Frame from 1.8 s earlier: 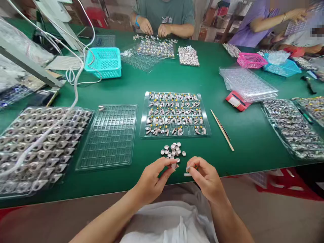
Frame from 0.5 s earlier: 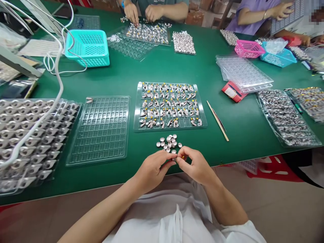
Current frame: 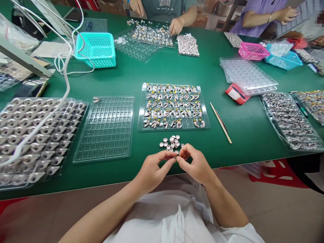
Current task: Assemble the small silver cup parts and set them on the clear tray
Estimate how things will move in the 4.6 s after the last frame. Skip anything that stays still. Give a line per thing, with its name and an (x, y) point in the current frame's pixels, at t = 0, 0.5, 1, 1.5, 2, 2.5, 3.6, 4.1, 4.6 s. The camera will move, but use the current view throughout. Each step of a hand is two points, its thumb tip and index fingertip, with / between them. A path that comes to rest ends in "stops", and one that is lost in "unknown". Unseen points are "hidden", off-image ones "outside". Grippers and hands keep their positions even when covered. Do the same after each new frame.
left hand: (174, 160)/(177, 157) (177, 156)/(177, 155) (177, 158)/(177, 157) (176, 160)/(180, 157) (174, 162)/(178, 158) (171, 166)/(172, 159) (181, 159)/(181, 158) stops
right hand: (179, 158)/(181, 159) (179, 161)/(179, 153) (179, 163)/(179, 153) (180, 159)/(181, 156) (178, 162)/(181, 161) (175, 164)/(179, 162) (184, 167)/(182, 157) (183, 167)/(182, 163) (185, 163)/(182, 158)

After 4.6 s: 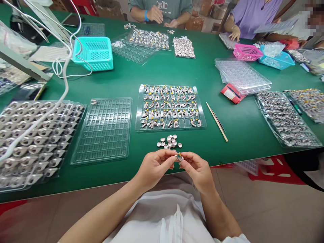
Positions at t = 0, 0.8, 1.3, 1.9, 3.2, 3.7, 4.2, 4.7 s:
small silver cup part: (177, 159) (172, 156) (172, 157) (172, 160) (174, 164) (174, 162) stops
small silver component with yellow tab: (180, 157) (178, 156) (177, 157) (178, 159) (175, 167) (175, 165) (179, 162) (178, 163)
left hand: (177, 158)/(179, 158) (177, 161)/(177, 157) (175, 160)/(176, 156) (176, 161)/(178, 159) (173, 164)/(181, 161) (175, 162)/(178, 158) stops
right hand: (182, 162)/(179, 157) (180, 159)/(179, 156) (181, 160)/(179, 156) (181, 162)/(180, 159) (182, 170)/(175, 169) (180, 166)/(179, 165) (181, 163)/(180, 164) (180, 161)/(181, 163)

